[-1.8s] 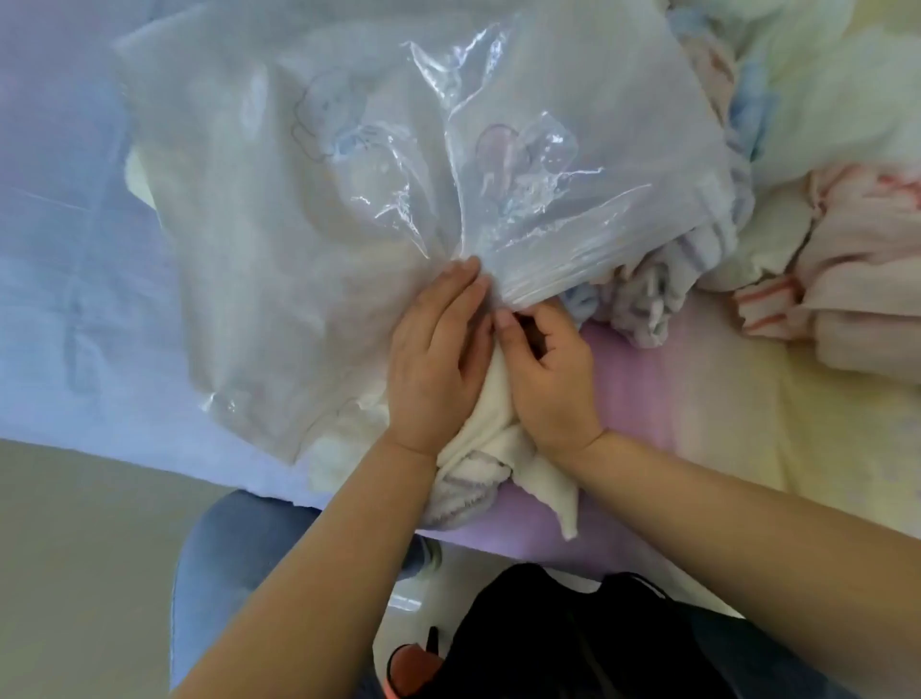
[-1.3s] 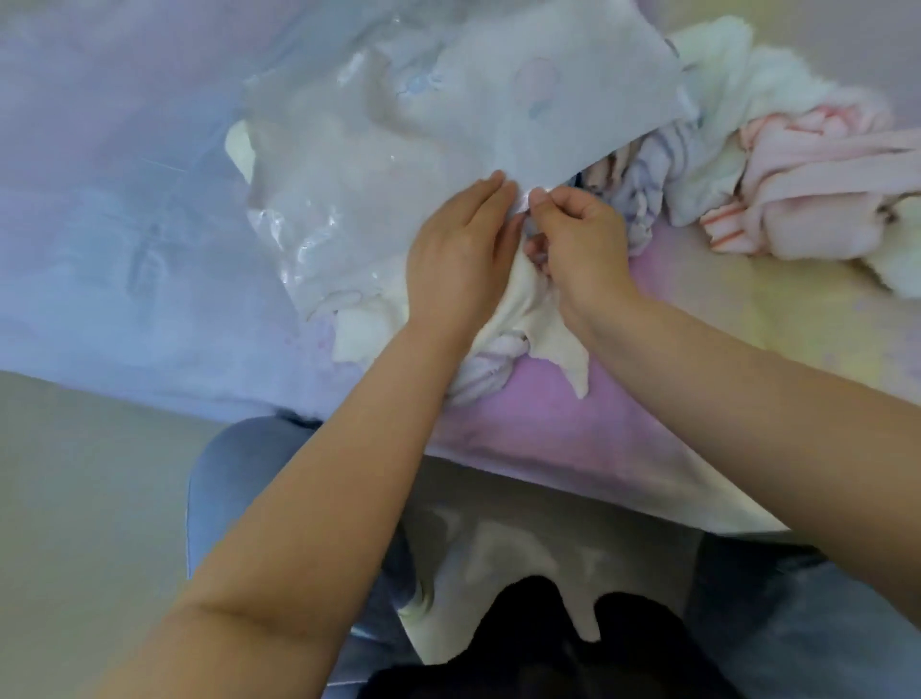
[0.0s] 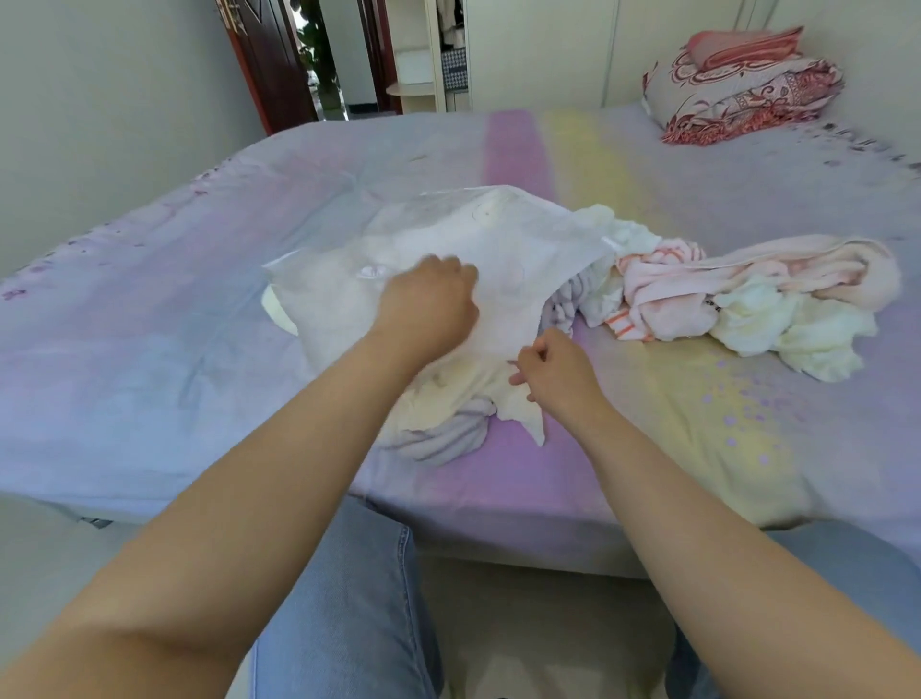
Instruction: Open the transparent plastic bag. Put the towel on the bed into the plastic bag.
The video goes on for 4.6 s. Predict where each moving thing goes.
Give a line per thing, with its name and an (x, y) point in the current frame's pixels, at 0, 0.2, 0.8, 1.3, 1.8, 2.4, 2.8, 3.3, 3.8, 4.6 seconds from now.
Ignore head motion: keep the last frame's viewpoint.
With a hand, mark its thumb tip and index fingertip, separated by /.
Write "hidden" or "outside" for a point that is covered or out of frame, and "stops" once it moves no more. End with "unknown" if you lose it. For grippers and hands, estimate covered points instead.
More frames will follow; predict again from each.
transparent plastic bag: (446, 267) (436, 269) (423, 249) (361, 293) (381, 337) (191, 373) (170, 382) (183, 390) (163, 390) (147, 410)
off-white towel: (460, 392) (460, 392) (460, 392) (460, 392) (460, 392) (460, 392) (460, 392) (439, 376) (406, 239) (250, 408)
left hand: (461, 292)/(456, 288) (356, 211)/(355, 195) (404, 203)/(408, 197) (458, 234)/(466, 216) (399, 286)/(414, 276) (261, 288)/(264, 265) (199, 223)/(218, 200) (271, 301)/(283, 279) (249, 300)/(264, 277) (219, 309)/(223, 278)
right hand: (526, 348)/(527, 360) (562, 356)/(554, 364) (492, 299)/(494, 273) (494, 333)/(491, 330) (535, 333)/(536, 301) (404, 348)/(389, 336) (412, 338)/(422, 335) (446, 379)/(475, 361) (399, 255)/(402, 241) (375, 332)/(357, 316)

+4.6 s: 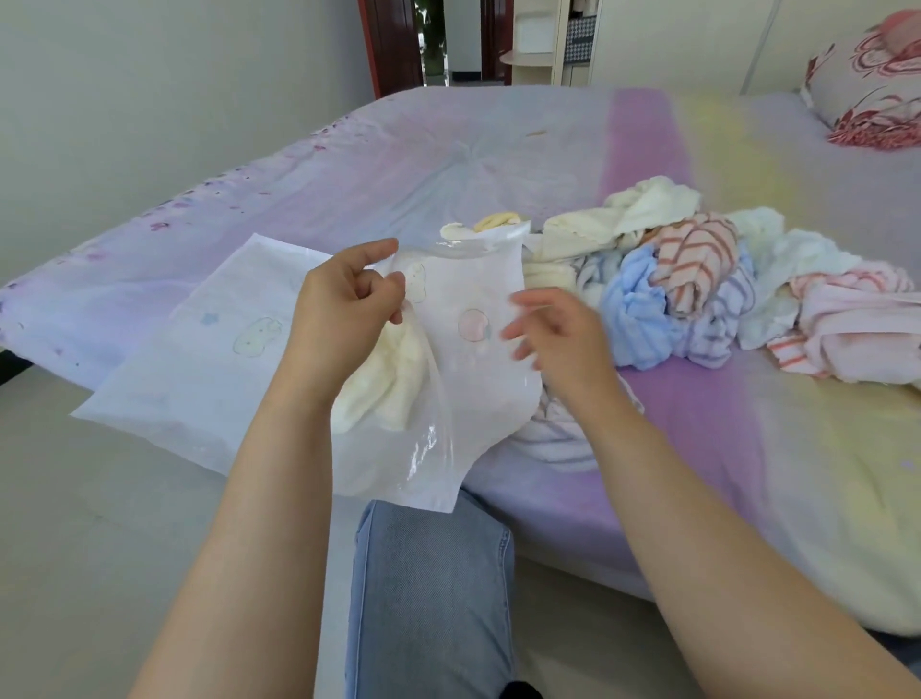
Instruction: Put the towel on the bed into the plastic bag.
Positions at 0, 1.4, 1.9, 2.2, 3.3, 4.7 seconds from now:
transparent plastic bag: (309, 368) (356, 368) (353, 370) (338, 373) (316, 382) (322, 386)
purple-striped white towel: (561, 429) (610, 403) (616, 376) (442, 398) (403, 377) (403, 377)
cream towel: (547, 277) (547, 277) (547, 277) (547, 277) (534, 335) (546, 439)
left hand: (390, 274)/(395, 241) (451, 270)/(460, 247) (441, 278)/(454, 254) (433, 286)/(450, 261) (355, 315)/(365, 278) (399, 318)/(419, 284)
right hand: (530, 321)/(516, 302) (610, 448)/(639, 354) (599, 382)/(616, 344) (471, 386)/(447, 346) (525, 361)/(555, 327) (546, 440)/(551, 418)

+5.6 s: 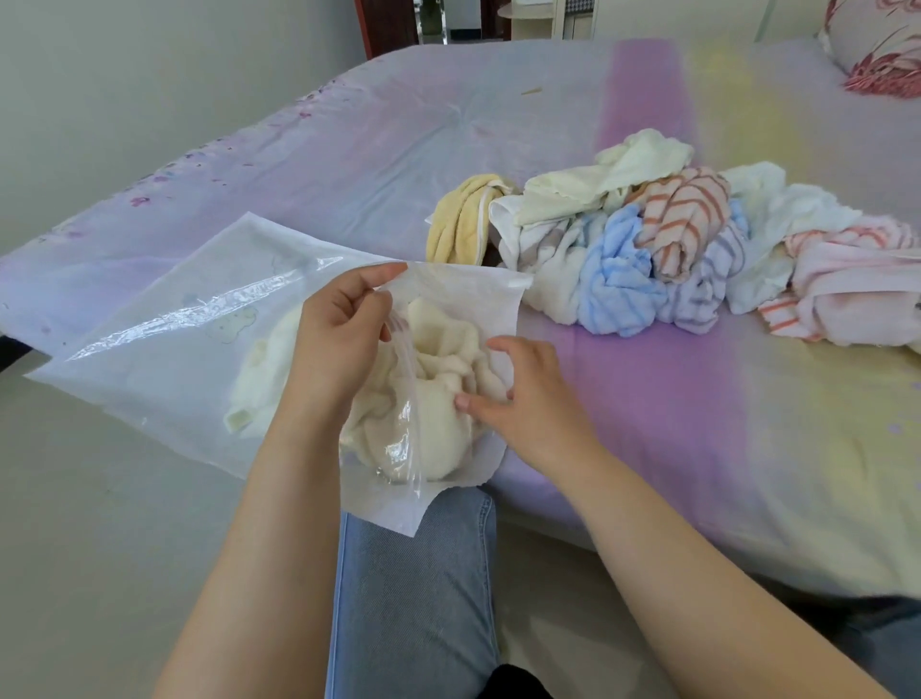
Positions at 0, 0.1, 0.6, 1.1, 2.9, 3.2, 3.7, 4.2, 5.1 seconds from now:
transparent plastic bag: (288, 368) (286, 366) (252, 325) (247, 318) (272, 345) (266, 345) (257, 350) (260, 323) (354, 219)
cream towel: (420, 396) (415, 394) (328, 359) (343, 245) stops
yellow towel: (465, 221) (465, 221) (465, 221) (465, 221) (565, 381) (434, 390) (411, 404) (391, 347) (430, 251)
left hand: (376, 297)/(402, 266) (374, 297)/(401, 268) (345, 235)/(381, 214) (301, 225)/(322, 195) (378, 239)/(387, 226) (385, 251)/(403, 238) (401, 270)/(418, 253) (396, 227)/(423, 218) (380, 75)/(411, 63)
right hand: (450, 396)/(481, 344) (432, 426)/(455, 364) (328, 320)/(315, 325) (457, 265)/(451, 275) (548, 371)/(534, 354) (390, 401)/(452, 340) (429, 416)/(425, 363) (430, 381)/(443, 359) (442, 263)/(441, 258)

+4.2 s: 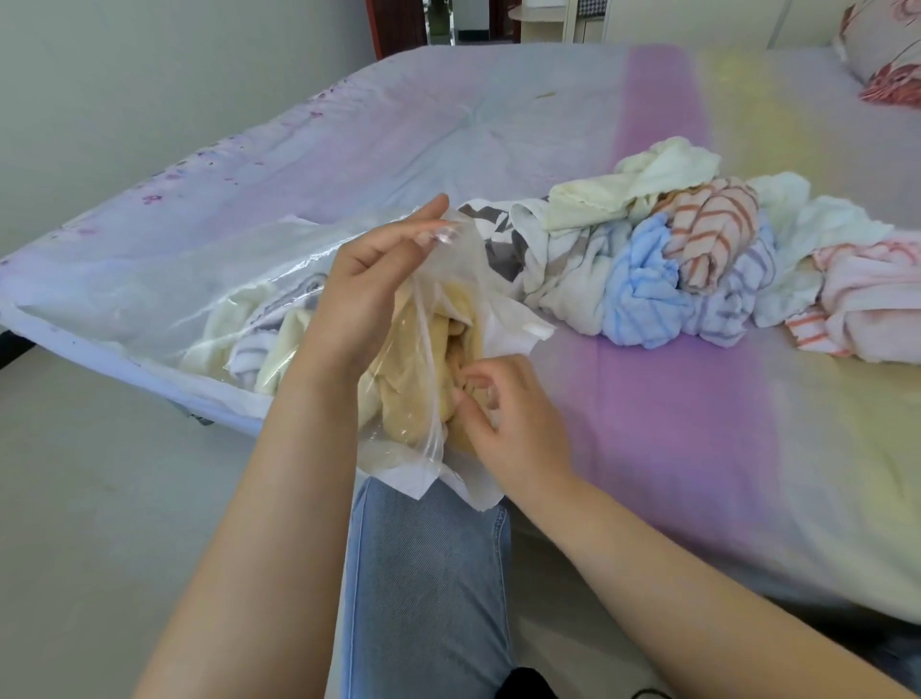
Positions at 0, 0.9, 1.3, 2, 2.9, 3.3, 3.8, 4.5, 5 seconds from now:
transparent plastic bag: (302, 339) (385, 227) (389, 243) (398, 273) (398, 273) (398, 273) (398, 273) (360, 283) (351, 299)
yellow towel: (424, 360) (455, 264) stops
cream towel with scalloped edge: (633, 184) (633, 184) (633, 184) (641, 263) (609, 392) (573, 351) (598, 394) (465, 341) (331, 315)
blue striped towel: (643, 285) (643, 285) (643, 285) (643, 285) (643, 285) (647, 315) (660, 333) stops
left hand: (434, 238)/(464, 229) (416, 80)/(446, 68) (471, 165)/(479, 139) (673, 340)/(647, 297) (638, 422)/(624, 333) (584, 318)/(577, 285) (610, 293)/(584, 290) (421, 369)/(421, 415) (363, 373)/(388, 401)
right hand: (457, 394)/(471, 371) (467, 271)/(464, 266) (613, 205)/(621, 139) (712, 289)/(702, 245) (656, 383)/(654, 369) (591, 381)/(598, 325) (567, 419)/(579, 310) (432, 321)/(479, 278) (374, 326)/(372, 325)

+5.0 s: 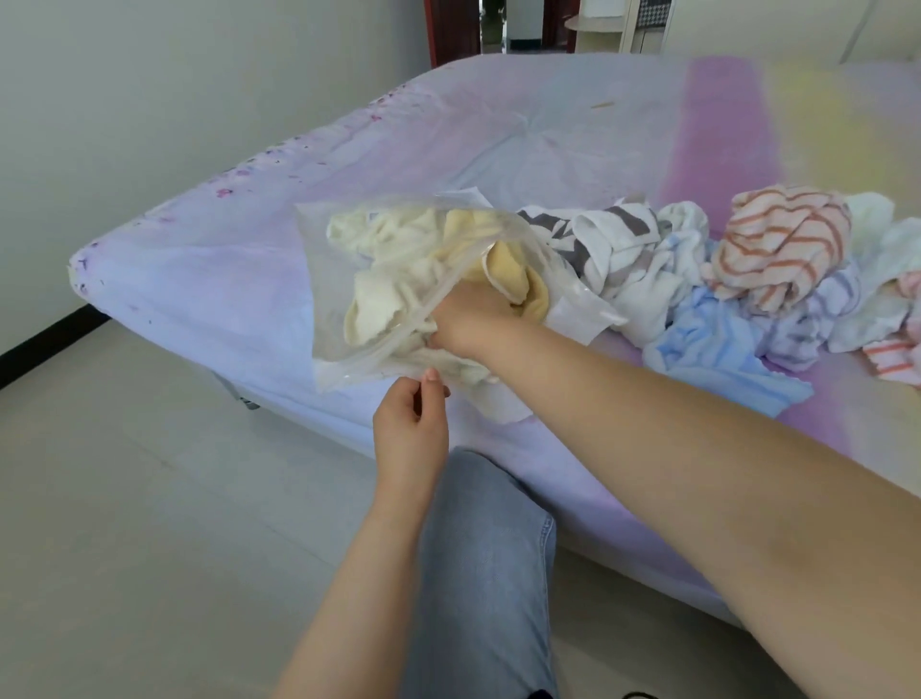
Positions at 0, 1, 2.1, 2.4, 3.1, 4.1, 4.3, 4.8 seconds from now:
transparent plastic bag: (432, 295) (484, 296) (484, 296) (484, 296) (484, 296) (495, 252) (508, 247) (571, 254)
cream towel with scalloped edge: (403, 310) (437, 201) stops
blue striped towel: (715, 353) (703, 353) (579, 351) (637, 337) (530, 329) (501, 273) (528, 278) (559, 284)
orange-striped towel: (780, 245) (780, 245) (780, 245) (780, 245) (780, 245) (780, 245) (780, 245) (749, 265)
left hand: (429, 368)/(450, 397) (593, 393)/(601, 389) (594, 355)/(587, 325) (656, 406)/(642, 340) (427, 299)/(449, 229) (484, 190)/(492, 217) (521, 196)/(533, 221) (594, 200)/(603, 224)
right hand: (437, 324)/(438, 322) (672, 363)/(705, 325) (675, 385)/(663, 381) (674, 378)/(674, 341) (530, 376)/(518, 330) (468, 328)/(461, 301) (528, 317)/(541, 341) (747, 284)/(775, 279)

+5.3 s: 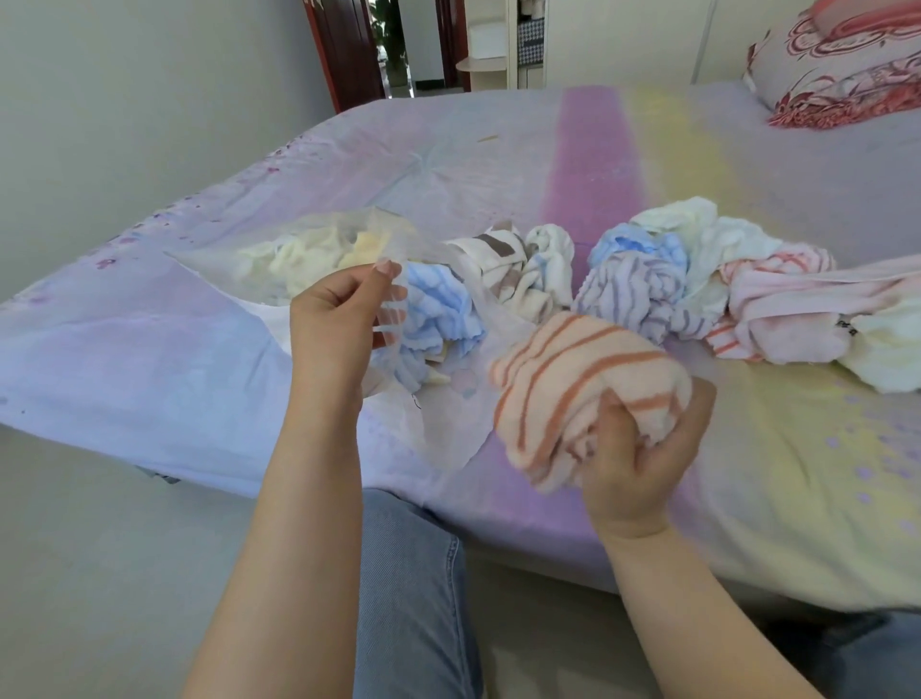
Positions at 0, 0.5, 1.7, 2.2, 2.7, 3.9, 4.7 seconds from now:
transparent plastic bag: (360, 310) (342, 323) (327, 326) (336, 327) (359, 327) (349, 317) (337, 319)
orange-striped towel: (583, 392) (456, 417) hidden (305, 299) (314, 294) stops
purple-striped white towel: (633, 295) (633, 295) (633, 295) (633, 295) (617, 299) (396, 444) (416, 323)
left hand: (385, 261)/(402, 272) (381, 295)/(390, 310) (345, 305)/(376, 325) (299, 276)/(337, 284) (364, 288)/(395, 307) (358, 291)/(379, 334) (337, 293)/(372, 307)
right hand: (609, 387)/(663, 365) (449, 425)/(449, 393) unknown

